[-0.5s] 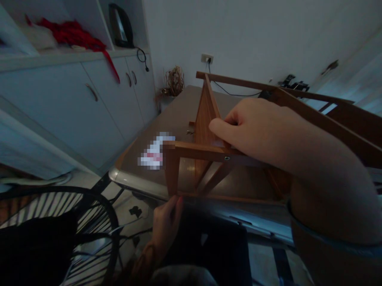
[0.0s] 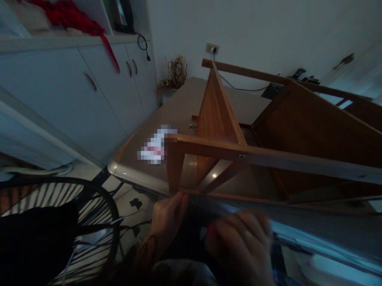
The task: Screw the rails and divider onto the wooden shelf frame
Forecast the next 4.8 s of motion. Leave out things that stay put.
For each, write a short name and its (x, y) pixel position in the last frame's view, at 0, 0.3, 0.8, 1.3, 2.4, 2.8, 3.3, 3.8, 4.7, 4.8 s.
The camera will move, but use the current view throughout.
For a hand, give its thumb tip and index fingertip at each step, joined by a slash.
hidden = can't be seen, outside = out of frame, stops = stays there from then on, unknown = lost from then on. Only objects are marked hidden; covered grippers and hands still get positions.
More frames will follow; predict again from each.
left hand: (185, 196)/(185, 203) (192, 198)/(189, 206) (192, 204)/(198, 216) (197, 198)/(202, 210) (179, 203)/(183, 214) (179, 197)/(179, 210) (183, 194)/(182, 205) (201, 199)/(197, 210) (196, 197)/(202, 203) (196, 197)/(201, 204)
right hand: (210, 217)/(208, 215) (198, 205)/(195, 201) (203, 201)/(204, 197) (204, 202)/(206, 208) (190, 201)/(189, 208) (188, 200)/(188, 207) (196, 201)/(202, 204) (202, 200)/(199, 203) (199, 199)/(207, 202) (201, 200)/(206, 201)

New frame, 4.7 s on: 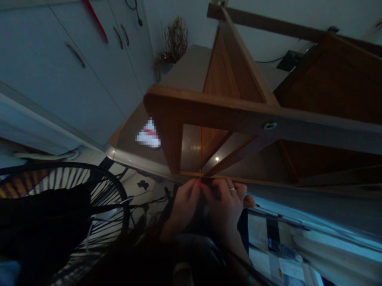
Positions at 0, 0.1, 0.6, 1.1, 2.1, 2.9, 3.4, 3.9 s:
small metal hex key: (206, 180) (206, 180) (206, 181) (199, 183) (195, 183) hidden hidden hidden
left hand: (200, 182)/(206, 188) (200, 182)/(206, 188) (201, 181)/(200, 194) unknown
right hand: (204, 184)/(212, 187) (206, 185)/(210, 186) (211, 192)/(208, 190) (197, 187)/(196, 191) (197, 186)/(200, 185) (197, 184)/(193, 180) unknown

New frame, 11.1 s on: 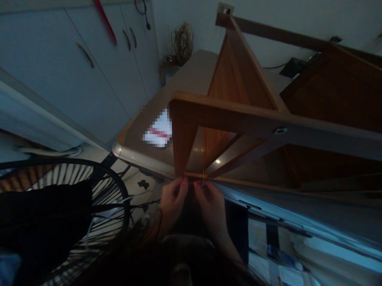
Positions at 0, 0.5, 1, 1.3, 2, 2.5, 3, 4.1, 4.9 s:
small metal hex key: (199, 184) (201, 183) (203, 183) (204, 183) (206, 183) (212, 187) (210, 184) (201, 183) hidden
left hand: (187, 180)/(190, 190) (200, 183)/(197, 194) (215, 185)/(211, 192) (200, 186)/(198, 197) (205, 183)/(208, 194) (206, 182)/(205, 196) (206, 183)/(203, 197) (187, 181)/(188, 194) (215, 182)/(207, 190)
right hand: (197, 184)/(193, 189) (204, 190)/(201, 190) (204, 191)/(203, 197) (207, 185)/(203, 198) (207, 183)/(204, 202) (214, 194)/(215, 197) (211, 193)/(211, 193) (197, 180)/(187, 203) (203, 191)/(203, 189)

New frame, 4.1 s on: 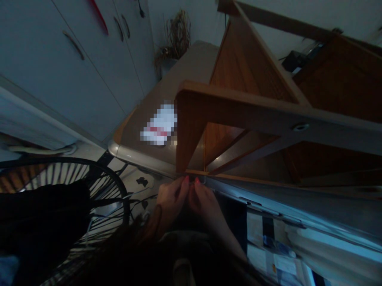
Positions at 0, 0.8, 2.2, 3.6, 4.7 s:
small metal hex key: (202, 180) hidden (210, 180) hidden hidden
left hand: (187, 179)/(188, 191) (216, 179)/(209, 187) (206, 182)/(209, 185) unknown
right hand: (198, 178)/(189, 201) (204, 188)/(204, 186) (213, 193)/(214, 188) (209, 188)/(204, 186) (209, 188)/(205, 184)

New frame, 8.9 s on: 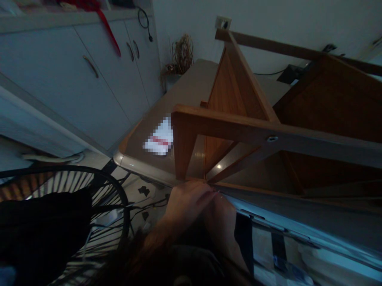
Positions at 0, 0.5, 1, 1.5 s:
left hand: (214, 193)/(212, 193) (199, 192)/(201, 196) (204, 186)/(204, 202) (205, 186)/(205, 207)
right hand: (207, 197)/(204, 202) (207, 191)/(204, 193) (206, 191)/(209, 198) (210, 193)/(212, 196)

